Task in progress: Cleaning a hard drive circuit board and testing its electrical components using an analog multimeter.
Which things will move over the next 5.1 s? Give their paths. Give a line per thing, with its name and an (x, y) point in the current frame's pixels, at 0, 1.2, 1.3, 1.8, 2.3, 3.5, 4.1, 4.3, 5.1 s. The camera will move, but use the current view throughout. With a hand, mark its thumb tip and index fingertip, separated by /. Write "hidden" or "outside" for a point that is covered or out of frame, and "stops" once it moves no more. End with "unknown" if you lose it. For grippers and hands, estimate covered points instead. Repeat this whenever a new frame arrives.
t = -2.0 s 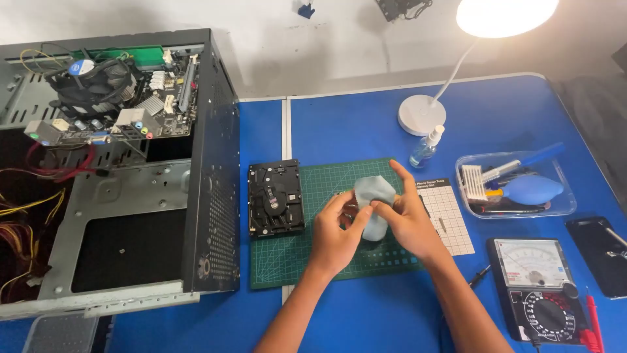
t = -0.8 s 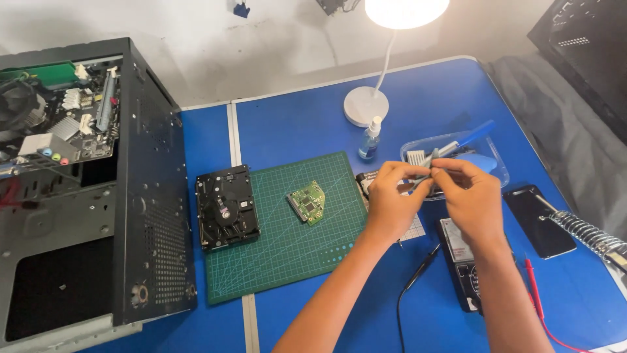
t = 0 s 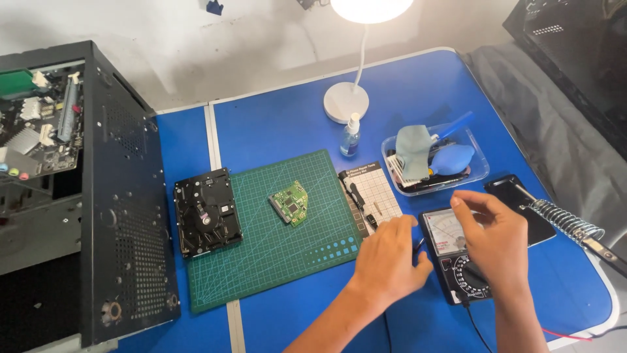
analog multimeter: (455, 257) (406, 262) (399, 265) (357, 261) (362, 257) (368, 250) (367, 246) (366, 242) (365, 237)
black multimeter probe: (417, 249) (360, 239) (350, 234) (322, 217) (336, 224) hidden hidden hidden (345, 227)
left hand: (421, 253)/(413, 223) (365, 239)/(362, 216) (354, 234)/(352, 216) (328, 217)/(325, 205) (344, 219)/(341, 209) (407, 258)/(389, 244) (402, 268)/(398, 239) (408, 263)/(394, 220) (371, 228)/(366, 206)
right hand: (456, 202)/(453, 198) (382, 246)/(400, 221) (376, 250)/(396, 224) (334, 248)/(348, 217) (362, 233)/(364, 217) (408, 293)/(408, 257) (407, 244)/(388, 237) (399, 236)/(383, 229) (377, 239)/(361, 221)

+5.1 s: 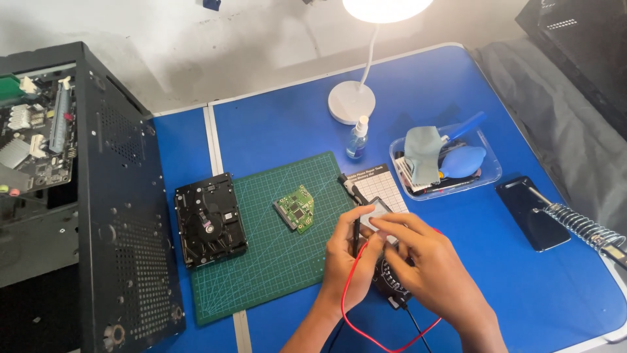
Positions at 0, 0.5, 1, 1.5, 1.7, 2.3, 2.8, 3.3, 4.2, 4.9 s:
analog multimeter: (387, 257) (387, 257) (387, 257) (387, 257) (387, 257) (387, 257) (387, 257) (372, 252) (367, 257) (387, 241)
black multimeter probe: (356, 235) (353, 236) (344, 229) hidden hidden hidden (337, 238) (329, 233) (315, 222) (306, 229)
red multimeter probe: hidden hidden hidden (328, 336) (320, 335) (298, 326) (339, 230) (309, 220) (297, 229) (290, 229)
left hand: (381, 234)/(376, 211) (378, 231)/(376, 214) (365, 225)/(356, 201) (351, 224)/(376, 236) (344, 217)/(363, 241) (369, 219)/(372, 239) (364, 229)/(363, 205) (333, 215)/(340, 208) (334, 219)/(342, 216) (325, 216)/(332, 221)
right hand: (389, 246)/(371, 227) (437, 233)/(423, 228) (373, 248)/(368, 227) (424, 224)/(426, 203) (368, 280)/(354, 264) (338, 304)/(338, 301) (386, 194)/(387, 216) (360, 233)/(370, 223) (340, 265)/(359, 222) (333, 240)/(331, 224)

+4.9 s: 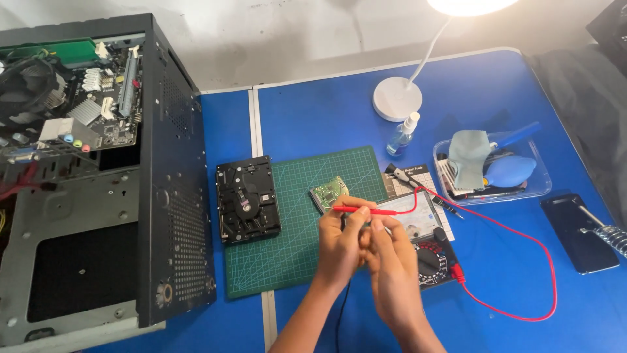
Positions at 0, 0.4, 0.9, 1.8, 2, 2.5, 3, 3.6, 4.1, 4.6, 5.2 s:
black multimeter probe: (344, 220) hidden hidden hidden hidden hidden (303, 235) (325, 230) (307, 225) stops
green hard drive circuit board: (329, 193) (329, 193) (328, 198) (325, 221) stops
left hand: (365, 209)/(372, 214) (350, 202)/(357, 198) (336, 205)/(316, 188) (322, 228)/(304, 215) (321, 226)/(307, 211) (319, 224)/(318, 197) (315, 224)/(327, 219) (320, 229)/(324, 217) (317, 218)/(320, 212) stops
right hand: (371, 234)/(369, 218) (376, 209)/(361, 202) (356, 208)/(355, 200) (352, 210)/(349, 204) (349, 210)/(346, 204) (354, 206)/(350, 202) (349, 209)/(350, 205) (349, 208)/(350, 205) (348, 207)/(346, 204) stops

